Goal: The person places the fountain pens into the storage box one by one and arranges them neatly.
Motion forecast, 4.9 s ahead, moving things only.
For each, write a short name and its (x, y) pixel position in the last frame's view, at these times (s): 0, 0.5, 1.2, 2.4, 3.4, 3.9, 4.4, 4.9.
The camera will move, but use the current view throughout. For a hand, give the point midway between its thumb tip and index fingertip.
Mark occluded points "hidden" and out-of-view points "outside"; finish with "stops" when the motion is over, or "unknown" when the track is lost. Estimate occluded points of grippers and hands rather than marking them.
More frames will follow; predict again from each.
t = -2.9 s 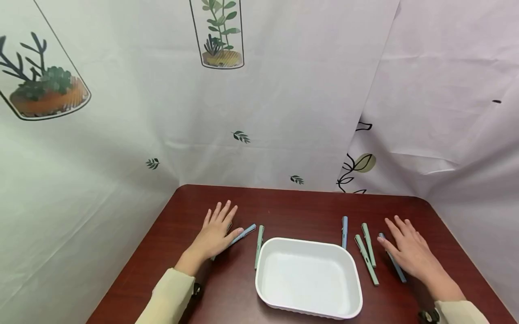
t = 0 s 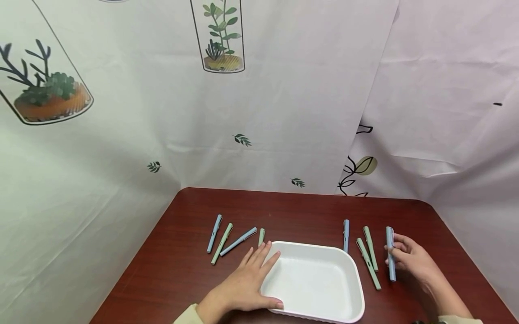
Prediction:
light blue fountain pen: (391, 254) (373, 255) (341, 263) (303, 274) (284, 275) (280, 276) stops
right hand: (389, 244) (372, 245) (339, 252) (301, 265) (281, 272) (279, 273) (282, 271) (279, 275)

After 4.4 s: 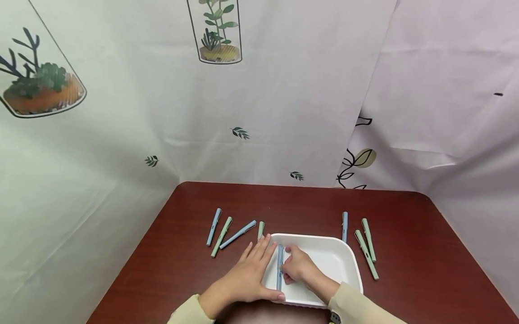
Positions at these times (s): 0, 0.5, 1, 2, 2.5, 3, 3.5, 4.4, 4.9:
right hand: (281, 264) (277, 268) (283, 268) (340, 233) (360, 225) (370, 223) (373, 226) (371, 234) (375, 228)

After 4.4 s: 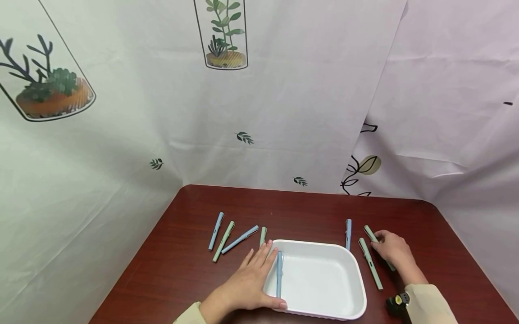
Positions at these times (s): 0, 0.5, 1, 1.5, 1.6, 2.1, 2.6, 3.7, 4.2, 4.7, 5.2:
light green fountain pen: (379, 248) (379, 244) (374, 242) (364, 245) (362, 247) (347, 254) (333, 262) (306, 274) (299, 277) (292, 278) (288, 277)
right hand: (375, 242) (379, 235) (372, 234) (362, 236) (359, 238) (344, 242) (329, 252) (303, 267) (294, 273) (289, 275) (286, 273)

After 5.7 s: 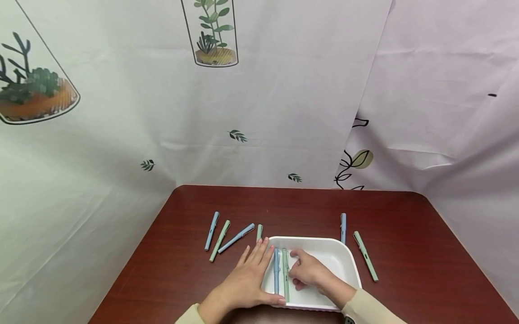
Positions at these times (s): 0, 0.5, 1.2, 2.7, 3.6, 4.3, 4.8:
right hand: (289, 270) (298, 265) (322, 251) (361, 237) (361, 245) (365, 245) (371, 239)

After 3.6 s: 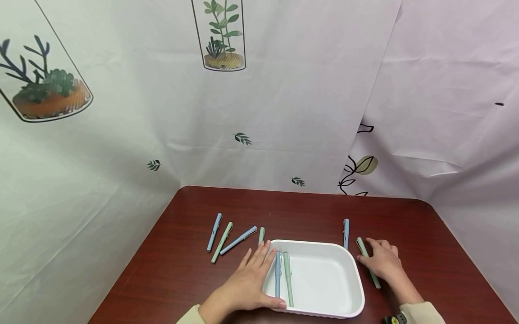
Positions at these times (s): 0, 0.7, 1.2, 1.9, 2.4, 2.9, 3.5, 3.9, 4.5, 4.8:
light green fountain pen: (368, 263) (370, 261) (377, 258) (369, 255) (353, 260) (335, 266) (324, 270) (317, 273) (308, 276) (303, 277)
right hand: (363, 251) (367, 250) (374, 245) (363, 242) (346, 247) (332, 253) (321, 257) (314, 261) (304, 266) (298, 268)

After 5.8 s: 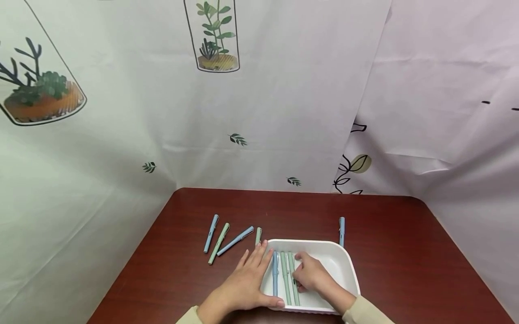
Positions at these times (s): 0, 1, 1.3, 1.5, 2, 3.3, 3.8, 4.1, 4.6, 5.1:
light blue fountain pen: (341, 233) (341, 233) (341, 233) (341, 233) (341, 233) (345, 234) (349, 231) stops
right hand: (294, 270) (301, 254) (317, 239) (327, 231) (341, 227) (346, 233) (349, 229) stops

